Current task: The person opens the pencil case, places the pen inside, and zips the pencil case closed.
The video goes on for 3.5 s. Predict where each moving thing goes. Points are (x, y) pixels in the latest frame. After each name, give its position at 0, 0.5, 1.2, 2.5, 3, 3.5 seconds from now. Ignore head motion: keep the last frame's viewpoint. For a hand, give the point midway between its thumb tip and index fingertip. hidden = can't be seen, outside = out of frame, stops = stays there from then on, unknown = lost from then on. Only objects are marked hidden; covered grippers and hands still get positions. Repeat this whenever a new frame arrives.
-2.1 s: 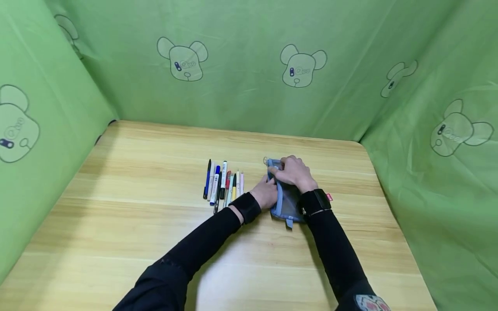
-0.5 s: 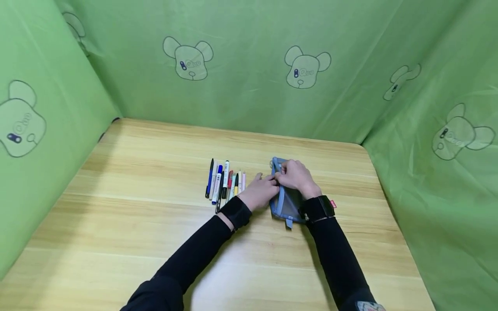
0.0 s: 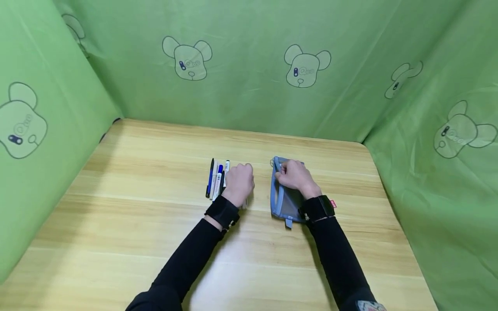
pale pink pen: hidden hidden (249, 199) (252, 188) (258, 188) (265, 191)
left hand: (251, 178) (248, 184) (248, 186) (255, 184) (260, 183) (267, 184)

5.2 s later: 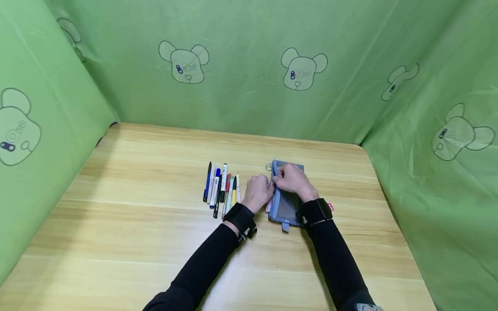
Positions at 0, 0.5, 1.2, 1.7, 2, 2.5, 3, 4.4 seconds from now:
pale pink pen: (271, 198) (277, 200) (285, 204) (289, 203) (291, 203) (291, 205) hidden hidden
left hand: (272, 188) (274, 192) (278, 193) (280, 192) (282, 192) (279, 197) (278, 208) (275, 206)

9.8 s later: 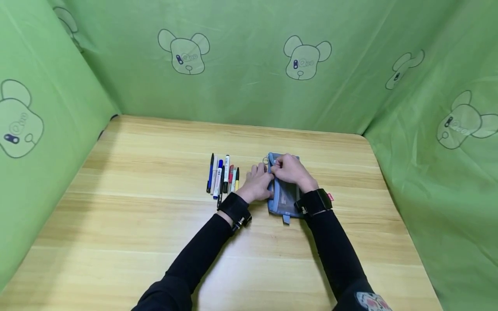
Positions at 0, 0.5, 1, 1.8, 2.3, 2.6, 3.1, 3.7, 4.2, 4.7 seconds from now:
yellow and black pen: (237, 186) (237, 186) (237, 186) (237, 186) (237, 186) (237, 186) (237, 186) (237, 186) (235, 203) (240, 201)
left hand: (275, 189) (275, 192) (276, 198) (273, 203) (271, 205) (274, 204) (271, 200) (250, 174) (240, 178) (241, 179)

